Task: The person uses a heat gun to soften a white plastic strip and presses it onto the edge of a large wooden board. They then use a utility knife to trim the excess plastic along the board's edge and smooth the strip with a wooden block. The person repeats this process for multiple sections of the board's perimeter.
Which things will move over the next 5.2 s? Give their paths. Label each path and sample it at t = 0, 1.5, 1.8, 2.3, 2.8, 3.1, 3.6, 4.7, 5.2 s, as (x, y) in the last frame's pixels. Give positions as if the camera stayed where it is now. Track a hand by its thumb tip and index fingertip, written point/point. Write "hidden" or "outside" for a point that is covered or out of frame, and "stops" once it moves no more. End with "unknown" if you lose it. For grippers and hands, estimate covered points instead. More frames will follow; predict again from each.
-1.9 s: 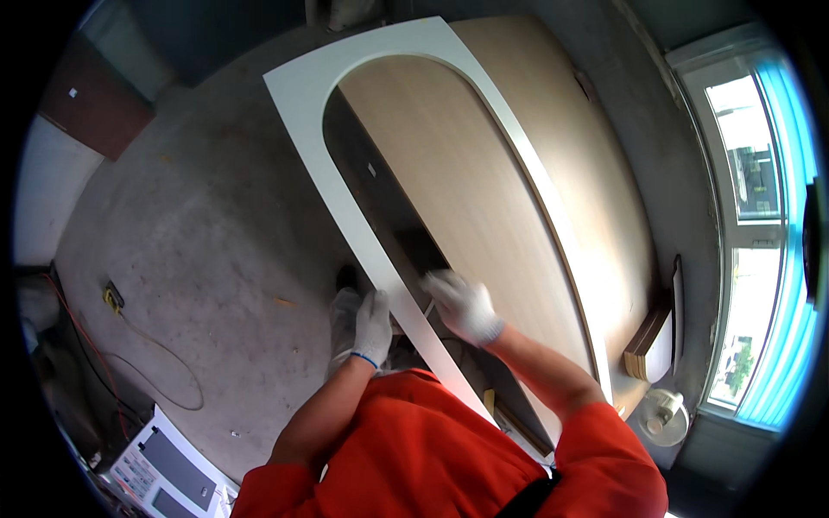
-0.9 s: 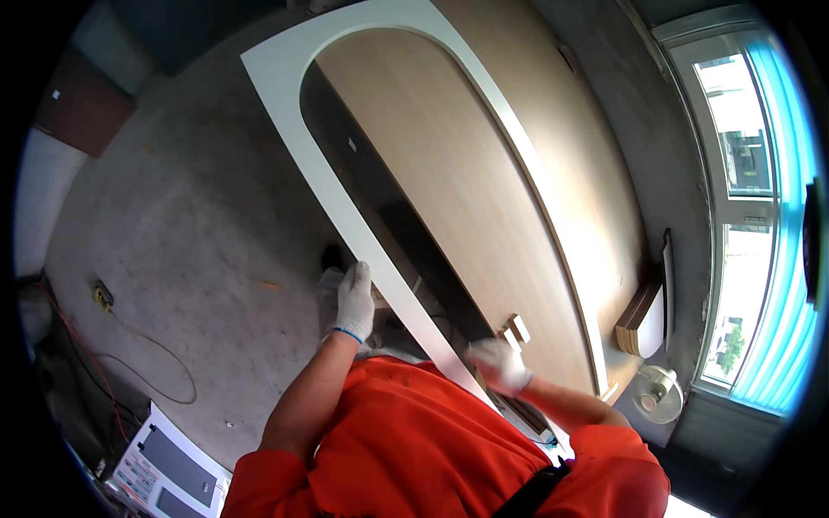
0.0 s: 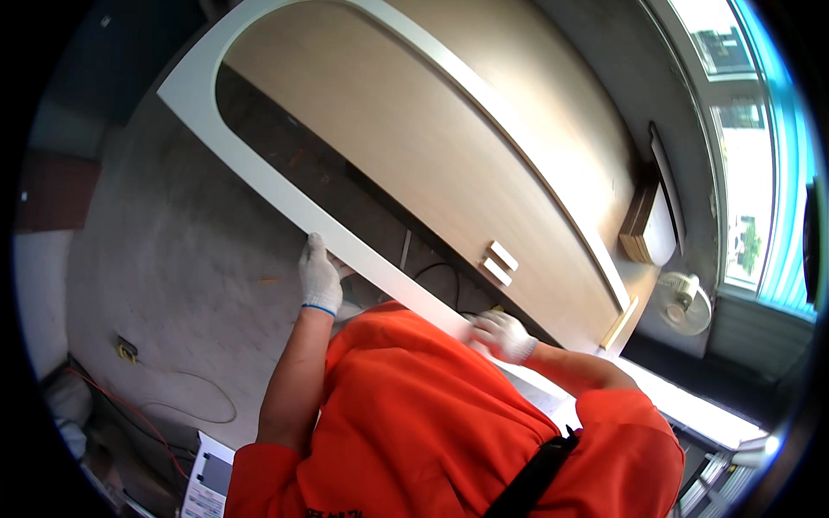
white U-shaped arch panel: (509, 127) (521, 131) (526, 138) (527, 134) (546, 152) (576, 192) (579, 227) stops
flat metal scraper blade: (469, 319) (476, 316) (508, 269) (502, 288) (504, 305) (558, 309) (609, 335) (592, 259) (614, 317)
left hand: (312, 233)/(325, 230) (299, 166)/(299, 179) (297, 153)/(303, 169) (297, 130)/(307, 143) (308, 163)/(303, 182) (523, 155)/(521, 149) (547, 189)/(565, 182) stops
right hand: (478, 340)/(473, 333) (476, 303)/(473, 308) (513, 260)/(505, 264) (507, 281)/(501, 284) (513, 303)/(509, 301) (561, 308)/(563, 307) (604, 330)/(605, 330) (594, 273)/(595, 271) (609, 319)/(610, 318)

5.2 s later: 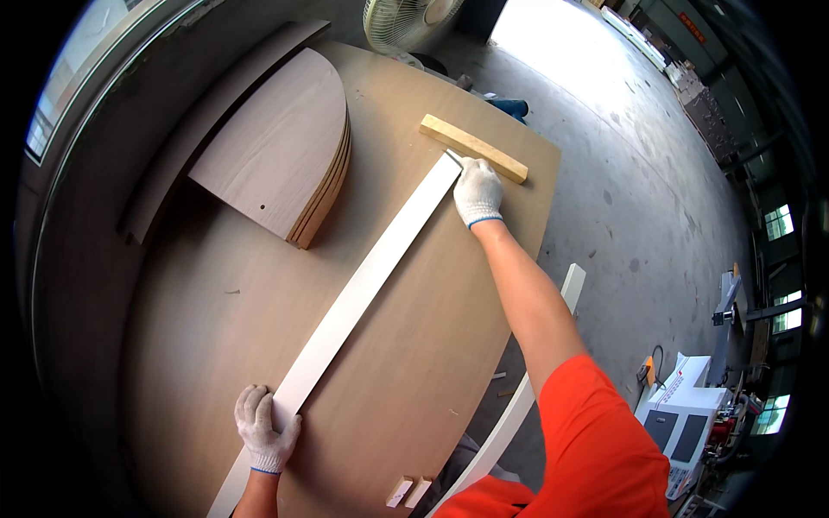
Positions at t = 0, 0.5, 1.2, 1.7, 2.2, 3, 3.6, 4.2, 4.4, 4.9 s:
white U-shaped arch panel: (321, 348) (317, 352) (314, 361) (303, 371) (285, 400) (270, 427) (262, 440) (258, 438) (264, 429) (249, 449)
flat metal scraper blade: (457, 161) (453, 168) (459, 163) (306, 369) (377, 268) (364, 282) (344, 325) (272, 426) (286, 402) (243, 463)
left hand: (292, 421)/(271, 399) (293, 420)/(271, 397) (290, 417)/(271, 397) (275, 410)/(271, 395) (227, 483)/(224, 480) (227, 480)/(226, 477) (228, 480)/(225, 476) (204, 513)/(202, 509) outside outside
right hand: (462, 172)/(459, 168) (460, 178)/(457, 173) (463, 178)/(463, 170) (320, 375)/(315, 367) (383, 281)/(382, 273) (373, 299)/(373, 290) (349, 340)/(349, 332) (280, 438)/(280, 434) (297, 415)/(293, 407) (250, 472)/(251, 467)

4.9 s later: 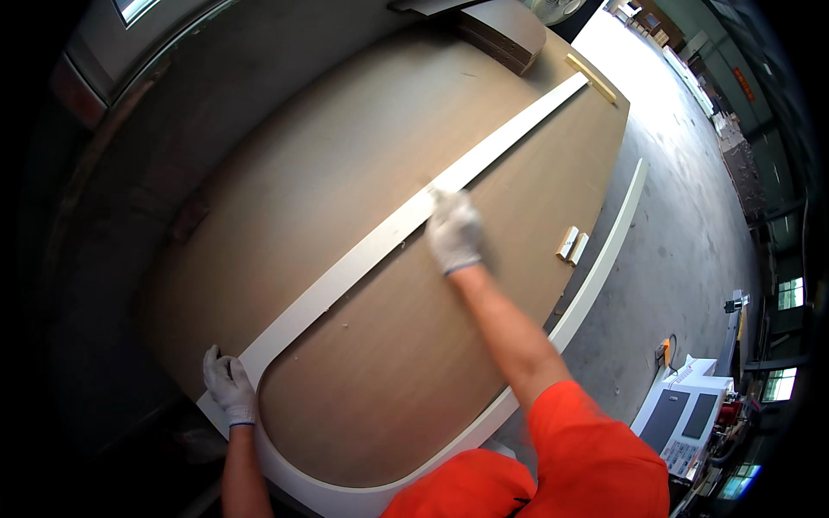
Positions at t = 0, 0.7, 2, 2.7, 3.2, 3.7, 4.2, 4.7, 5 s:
white U-shaped arch panel: (408, 218) (392, 226) (365, 257) (342, 277) (339, 281) (335, 285) (338, 285) (336, 283) (343, 282)
flat metal scraper blade: (435, 193) hidden (254, 363) (254, 412) (276, 455) (302, 465) (329, 474) (355, 481) (309, 478)
left hand: (233, 361)/(231, 362) (233, 364)/(231, 358) (232, 368)/(231, 361) (221, 377)/(220, 373) (221, 376)/(220, 372) (222, 374)/(220, 369) stops
right hand: (435, 208)/(437, 204) (288, 350)/(288, 345) (274, 372)/(272, 365) (274, 413)/(266, 408) (290, 448)/(284, 445) (272, 415)/(263, 408) (289, 431)/(281, 428) (356, 483)/(348, 477) (325, 479)/(316, 472)

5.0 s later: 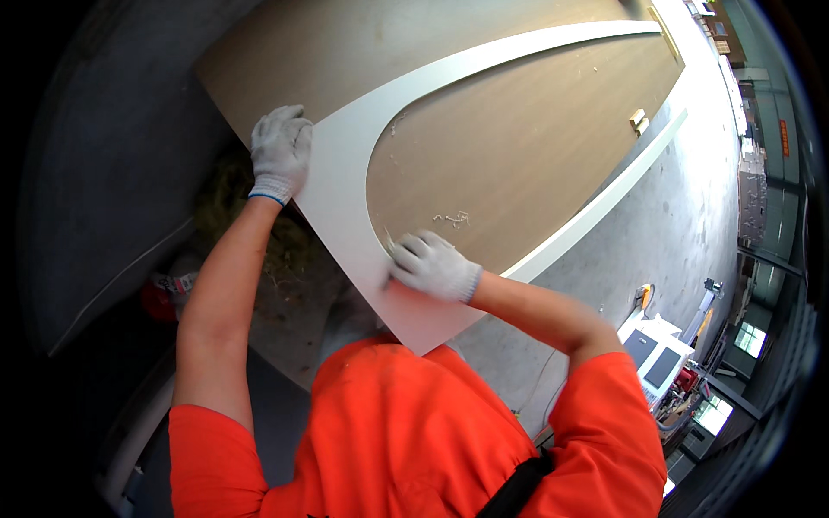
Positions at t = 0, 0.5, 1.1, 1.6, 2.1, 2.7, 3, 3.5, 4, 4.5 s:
white U-shaped arch panel: (516, 48) (520, 44) (519, 57) (513, 57) (512, 47) (514, 30) (547, 31) (551, 51) (499, 54) (558, 97)
flat metal scraper blade: (389, 278) (435, 274) (447, 71) (340, 237) (492, 126) stops
left hand: (306, 128)/(305, 124) (306, 129)/(304, 126) (305, 138)/(303, 134) (305, 137)/(304, 133) (303, 131)/(302, 127) (339, 190)/(328, 160) (416, 411)/(432, 340) (295, 377)/(290, 340) (169, 381)/(147, 394) unknown
right hand: (412, 277)/(404, 266) (444, 272)/(439, 264) (451, 84)/(454, 81) (370, 238)/(358, 226) (397, 255)/(394, 223) (532, 246)/(525, 244) (592, 273)/(582, 267) (691, 235)/(653, 234) (549, 43)/(541, 48) (595, 99)/(591, 102)

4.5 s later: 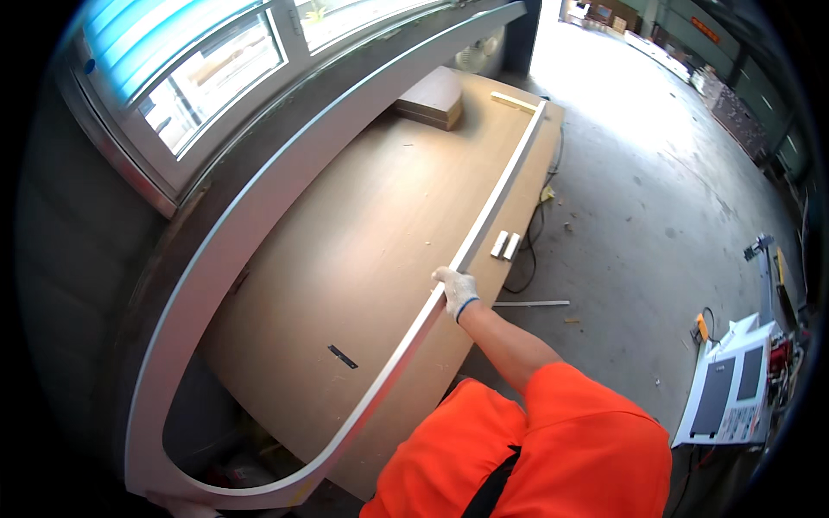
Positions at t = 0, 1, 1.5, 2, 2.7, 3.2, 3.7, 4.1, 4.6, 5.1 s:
white U-shaped arch panel: (456, 265) (485, 353) (487, 364) (511, 318) (511, 318) (511, 318) (511, 318) (511, 318) (552, 320) (568, 326)
flat metal scraper blade: (343, 356) (343, 356) (343, 356) (351, 363) (393, 368) (387, 376) (388, 370) (469, 268) (509, 128) (501, 115)
left hand: (147, 486)/(160, 480) (244, 421)/(251, 424) (332, 400)/(328, 399) (347, 442)/(347, 437) outside (387, 383)/(378, 383) (391, 377)/(386, 379) (468, 272)/(467, 271) (424, 204)/(409, 191) (425, 206)/(411, 191)
right hand: (442, 270)/(446, 273) (482, 318)/(492, 316) (473, 316)/(486, 307) (367, 357)/(370, 357) (407, 342)/(409, 341) (457, 307)/(456, 305) (470, 311)/(464, 305) (483, 270)/(476, 269) (512, 131)/(512, 130) (504, 118)/(504, 114)

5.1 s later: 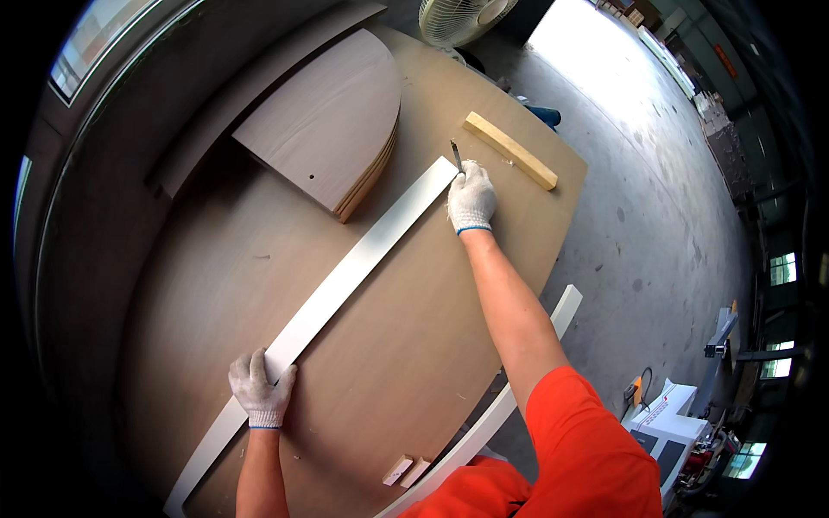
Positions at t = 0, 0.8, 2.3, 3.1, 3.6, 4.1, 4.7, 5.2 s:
white U-shaped arch panel: (482, 433) (485, 427) (480, 439) (470, 452) (449, 466) (450, 469) (454, 466) (450, 456)
flat metal scraper blade: (457, 157) (430, 195) (456, 164) (409, 212) (301, 318) (327, 305) (371, 260) (211, 449)
left hand: (287, 371)/(260, 352) (287, 371)/(261, 352) (213, 419)/(214, 422) (216, 415)/(217, 420) (217, 415)/(218, 417) (218, 414)/(219, 416) (181, 461)/(185, 467) (182, 459)/(186, 465)
right hand: (461, 173)/(463, 163) (434, 200)/(434, 190) (455, 183)/(457, 174) (401, 241)/(405, 227) (310, 338)/(307, 330) (328, 322)/(326, 314) (360, 292)/(363, 283) (228, 449)/(226, 446)

